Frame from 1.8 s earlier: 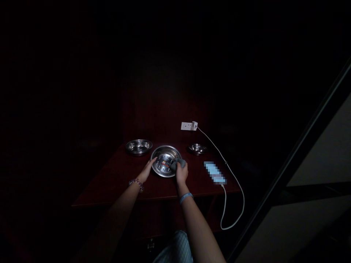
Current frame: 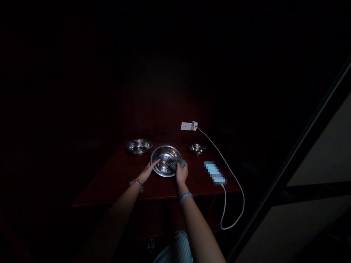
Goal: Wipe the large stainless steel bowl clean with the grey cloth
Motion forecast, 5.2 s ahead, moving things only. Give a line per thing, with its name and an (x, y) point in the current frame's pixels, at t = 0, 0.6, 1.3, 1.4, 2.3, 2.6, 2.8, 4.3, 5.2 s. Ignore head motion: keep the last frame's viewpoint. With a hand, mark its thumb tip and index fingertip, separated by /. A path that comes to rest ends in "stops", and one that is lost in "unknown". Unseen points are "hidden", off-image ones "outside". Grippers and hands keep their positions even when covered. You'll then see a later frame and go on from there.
grey cloth: (178, 164) (178, 164) (177, 164) (177, 164) (178, 164) (178, 165) (177, 164) (172, 162) (168, 165)
right hand: (178, 163)/(179, 162) (178, 163)/(179, 162) (178, 162)/(179, 162) (178, 162)/(179, 162) (178, 163)/(179, 162) (179, 163)/(180, 162) (180, 162)/(180, 161) (173, 164)/(173, 157) (166, 163)/(167, 165)

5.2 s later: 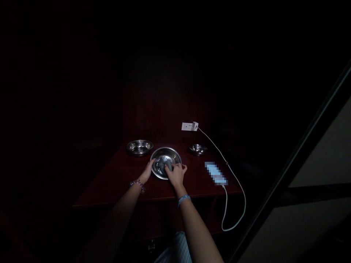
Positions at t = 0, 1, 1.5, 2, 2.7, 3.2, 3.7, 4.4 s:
grey cloth: (168, 166) (165, 166) (159, 163) (165, 157) (172, 162) (159, 165) (157, 167) (162, 170)
right hand: (167, 164)/(168, 166) (162, 165)/(164, 161) (159, 168)/(156, 166) (158, 169)/(161, 159) (163, 165)/(166, 166) (159, 168)/(161, 168) (156, 174)/(158, 163) (159, 171)/(161, 165)

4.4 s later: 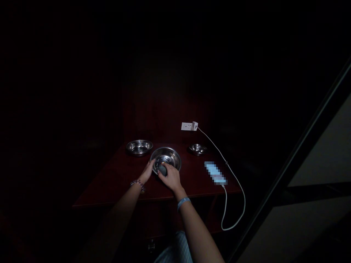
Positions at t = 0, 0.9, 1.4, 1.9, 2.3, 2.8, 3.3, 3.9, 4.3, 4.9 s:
grey cloth: (162, 169) (161, 169) (162, 169) (163, 168) (163, 169) (163, 169) (166, 168) (179, 165) stops
right hand: (159, 171)/(161, 165) (165, 169)/(159, 162) (167, 170)/(159, 164) (165, 170)/(159, 165) (168, 168)/(160, 166) (167, 170)/(162, 163) (167, 171)/(166, 166) (186, 166)/(189, 161) (180, 163)/(183, 161) (175, 162)/(175, 164)

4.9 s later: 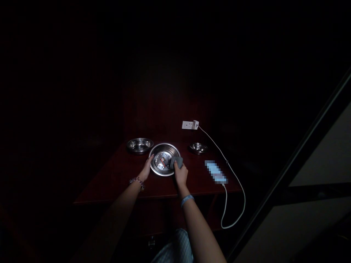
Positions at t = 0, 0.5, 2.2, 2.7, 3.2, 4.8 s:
left hand: (153, 154)/(157, 153) (155, 155)/(158, 154) (156, 158)/(159, 160) (157, 160)/(158, 162) (157, 157)/(159, 159) (159, 157)/(160, 157)

